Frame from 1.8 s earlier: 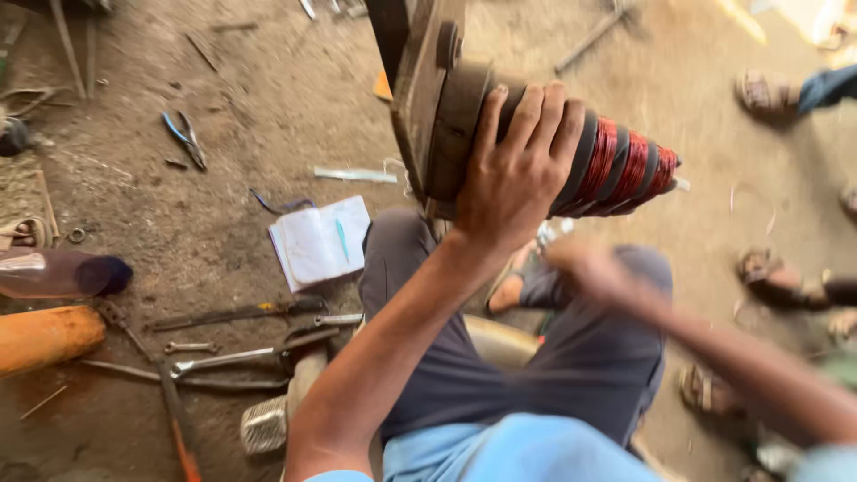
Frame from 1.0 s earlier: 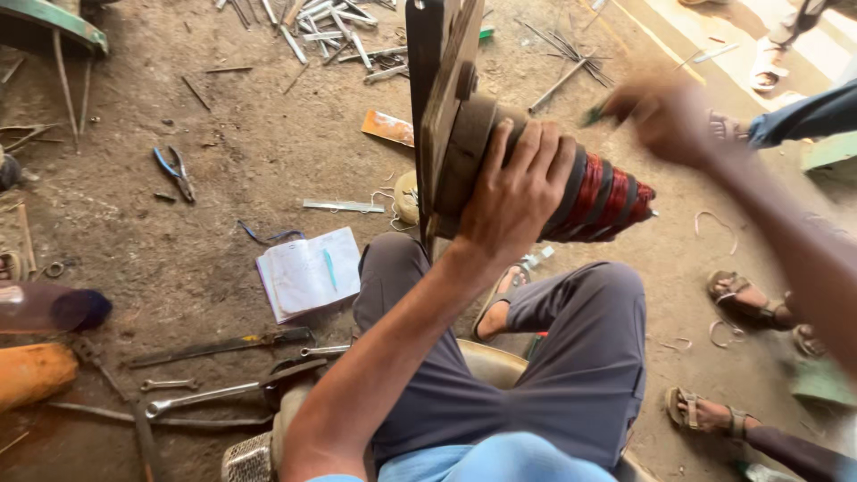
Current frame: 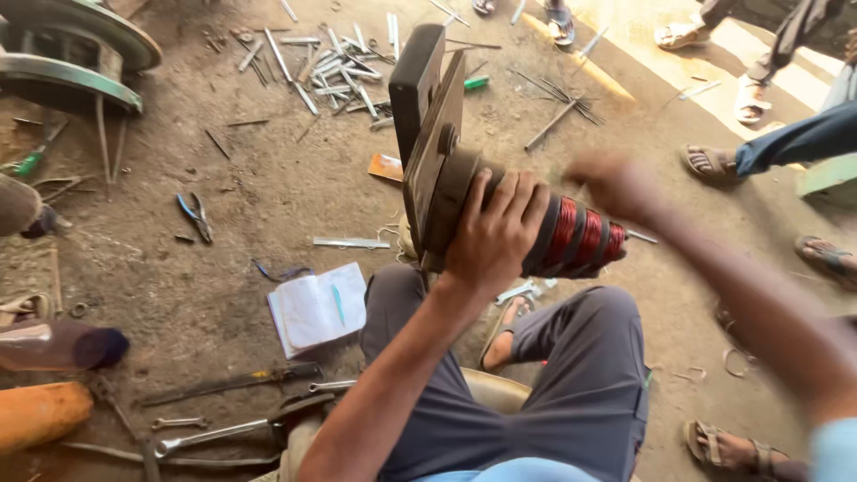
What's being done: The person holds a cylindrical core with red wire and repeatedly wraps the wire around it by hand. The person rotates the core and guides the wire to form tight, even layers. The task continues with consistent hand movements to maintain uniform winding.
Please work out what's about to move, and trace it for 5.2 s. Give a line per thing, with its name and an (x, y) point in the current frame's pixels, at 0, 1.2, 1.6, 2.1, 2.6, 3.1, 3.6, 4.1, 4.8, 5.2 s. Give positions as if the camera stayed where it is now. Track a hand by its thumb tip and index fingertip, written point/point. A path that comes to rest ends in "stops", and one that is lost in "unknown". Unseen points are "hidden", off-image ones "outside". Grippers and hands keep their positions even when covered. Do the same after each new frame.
stepped winding form with red wire coils: (506, 220) (492, 209) (513, 220) (503, 228) (516, 236) (514, 231) (514, 239) (517, 228) (504, 239) (507, 234)
small green wire-guide rag: hidden hidden hidden (559, 183) (589, 171) (619, 171) (622, 172) (611, 170) (605, 158) (601, 151)
left hand: (532, 219)/(540, 184) (520, 204)/(530, 169) (527, 220)/(545, 185) (527, 229)/(544, 196) (547, 239)/(560, 209) (547, 237)/(559, 200) (551, 242)/(559, 206) (550, 227)/(557, 192) (535, 238)/(544, 203) (540, 232)/(547, 196)
right hand: (579, 197)/(568, 180) (520, 293)/(499, 286) (564, 193)/(553, 195) (590, 197)/(572, 183) (617, 209)/(610, 186) (656, 202)/(645, 194) (654, 207)/(643, 201) (657, 196)/(634, 191) (538, 246)/(528, 245) (645, 164)/(630, 172)

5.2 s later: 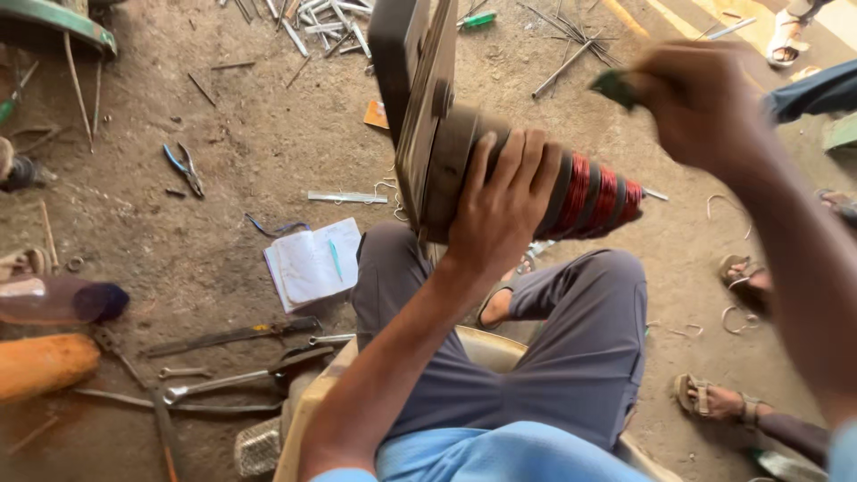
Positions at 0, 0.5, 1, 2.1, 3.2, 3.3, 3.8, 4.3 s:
stepped winding form with red wire coils: (503, 183) (505, 178) (507, 166) (484, 164) (497, 173) (503, 178) (495, 180) (493, 178)
small green wire-guide rag: (613, 88) (635, 102) (660, 140) hidden (613, 155) (602, 96) (627, 120) (618, 156)
left hand: (540, 181)/(548, 139) (540, 176)/(546, 138) (526, 160)/(547, 120) (512, 172)/(572, 141) (531, 170)/(545, 132) (532, 172)/(545, 136) (535, 175)/(544, 143) (531, 171)/(540, 136)
right hand: (662, 103)/(644, 113) (686, 120)/(671, 127) (702, 168)/(678, 140) (516, 170)/(511, 168) (649, 172)/(629, 160) (629, 136)/(611, 123) (660, 155)/(636, 144) (640, 176)/(624, 173)

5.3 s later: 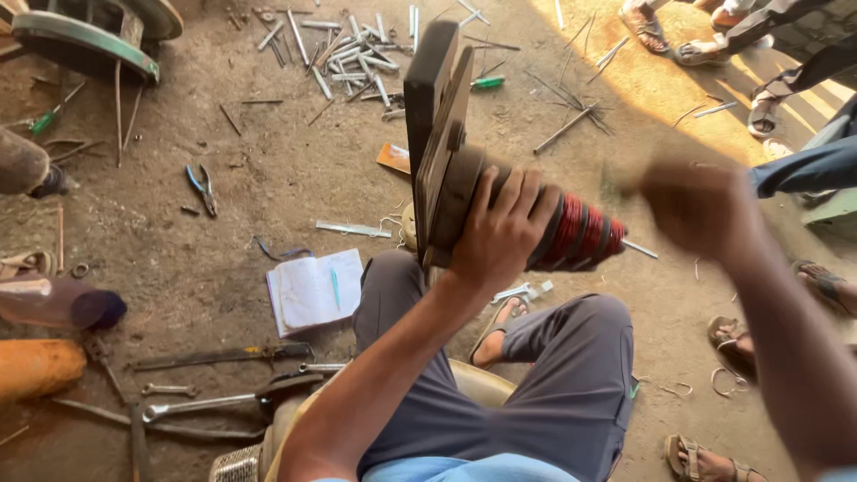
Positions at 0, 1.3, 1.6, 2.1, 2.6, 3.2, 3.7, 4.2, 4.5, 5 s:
small green wire-guide rag: (615, 185) hidden (618, 222) (545, 290) (533, 302) (532, 298) (528, 312) (512, 321) (604, 145) (606, 177)
left hand: (535, 215)/(546, 185) (528, 218)/(546, 187) (532, 212)/(548, 180) (526, 203)/(542, 170) (531, 200)/(547, 169) (525, 205)/(546, 170) (530, 210)/(547, 176) (523, 212)/(543, 177) (534, 230)/(553, 198) (528, 232)/(553, 192)
right hand: (637, 209)/(621, 208) (532, 246)/(522, 230) (629, 240)/(610, 229) (571, 289)/(562, 276) (559, 312)/(541, 309) (557, 295)/(544, 288) (554, 318)/(536, 303) (534, 319)/(516, 297) (637, 157)/(626, 162) (630, 180)/(625, 193)

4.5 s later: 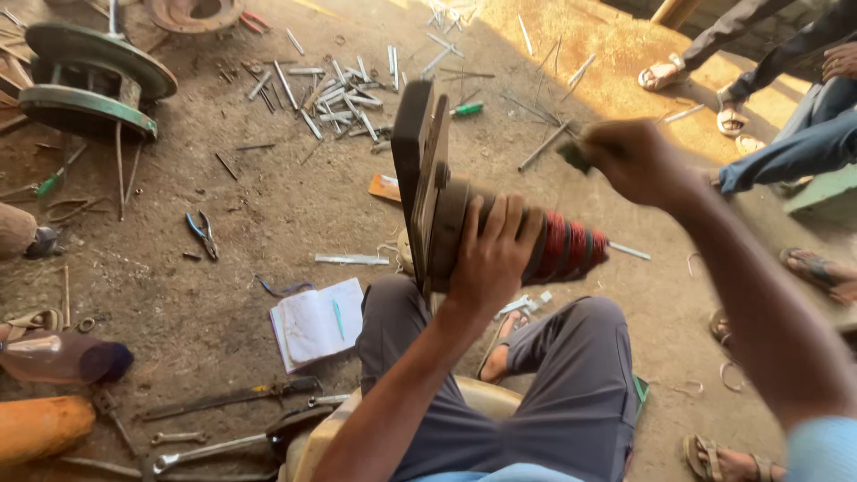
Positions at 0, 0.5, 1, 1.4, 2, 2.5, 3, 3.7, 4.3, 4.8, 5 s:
stepped winding form with red wire coils: (493, 240) (490, 238) (491, 232) (485, 229) (488, 229) (484, 224) (485, 234) (478, 224) stops
small green wire-guide rag: (576, 155) (582, 185) (576, 234) (514, 321) (529, 330) (511, 323) (518, 316) (528, 305) (524, 315) stops
left hand: (518, 239)/(532, 208) (514, 242)/(531, 202) (515, 232)/(534, 196) (509, 229)/(522, 195) (516, 229)/(530, 200) (512, 220)/(526, 187) (511, 231)/(525, 202) (502, 230)/(519, 193) (511, 231)/(518, 192) (494, 229)/(519, 193) (499, 230)/(520, 192)
right hand: (607, 163)/(598, 169) (603, 185)/(601, 197) (619, 255)/(593, 253) (528, 321)/(516, 307) (562, 348)/(556, 345) (526, 331)/(517, 325) (512, 245)/(507, 241) (529, 303)/(519, 296) (541, 303)/(535, 302) (532, 316)/(534, 311) (537, 320)/(538, 316)

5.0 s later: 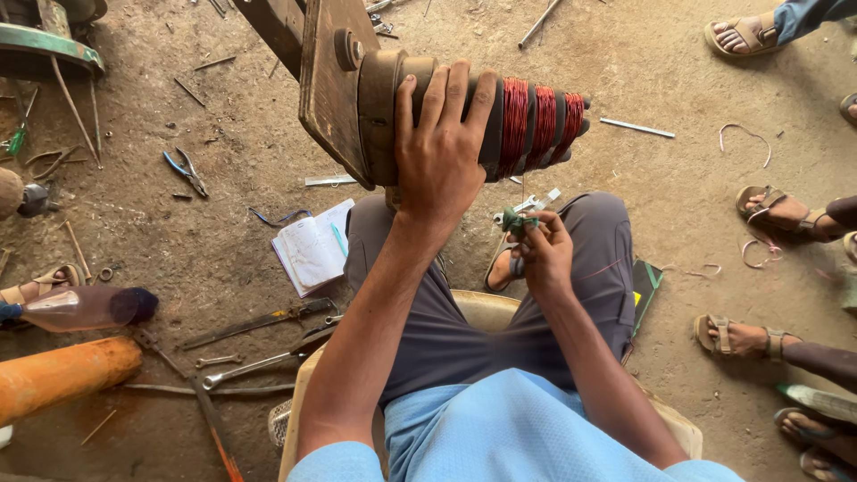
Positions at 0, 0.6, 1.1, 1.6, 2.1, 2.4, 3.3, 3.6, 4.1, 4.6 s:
stepped winding form with red wire coils: (442, 120) (439, 122) (433, 115) (433, 113) (437, 126) (443, 123) (478, 120) (465, 139) (458, 128) (451, 104)
small green wire-guide rag: (516, 222) (519, 227) (503, 217) (492, 219) hidden hidden (558, 178) (559, 127) (560, 48) (539, 157)
left hand: (471, 125)/(488, 73) (467, 124)/(484, 70) (454, 129)/(480, 66) (459, 133)/(479, 67) (468, 137)/(484, 76) (464, 128)/(490, 80) (515, 108)/(523, 70) (503, 133)/(509, 96) (490, 123)/(504, 79) (480, 94)/(491, 48)
right hand: (530, 220)/(531, 216) (541, 232)/(532, 225) (513, 223)/(512, 219) (504, 214)/(494, 219) (496, 150)/(497, 140) (482, 119)/(480, 111) (585, 176)/(571, 175) (531, 111)/(515, 108) (604, 41)/(592, 42) (600, 160)/(579, 157)

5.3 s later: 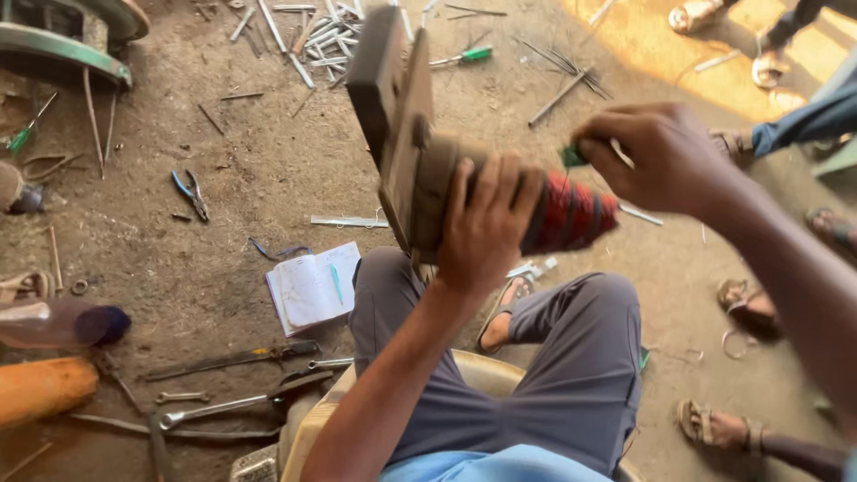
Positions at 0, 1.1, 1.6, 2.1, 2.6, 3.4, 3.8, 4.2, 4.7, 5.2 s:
stepped winding form with red wire coils: (485, 201) (488, 184) (492, 187) (480, 190) (478, 197) (514, 239) (518, 224) (496, 234) (487, 233) (522, 211)
small green wire-guide rag: (573, 155) (585, 185) (585, 241) (536, 302) (510, 274) (585, 281) (540, 300) (534, 211) (582, 191) (637, 169)
left hand: (517, 202)/(533, 165) (515, 182)/(528, 147) (518, 180)/(534, 146) (507, 188)/(522, 151) (503, 188)/(519, 153) (519, 253)/(545, 204) (495, 220)/(520, 168) (488, 241)/(490, 189) (479, 247)/(530, 216) (520, 215)/(568, 179)
right hand: (608, 162)/(601, 157) (625, 187)/(612, 183) (632, 249)/(606, 247) (566, 318)/(552, 304) (509, 273)/(501, 273) (605, 281)/(588, 275) (563, 302)/(550, 291) (568, 203)/(549, 193) (500, 259)/(491, 242) (661, 175)/(635, 170)

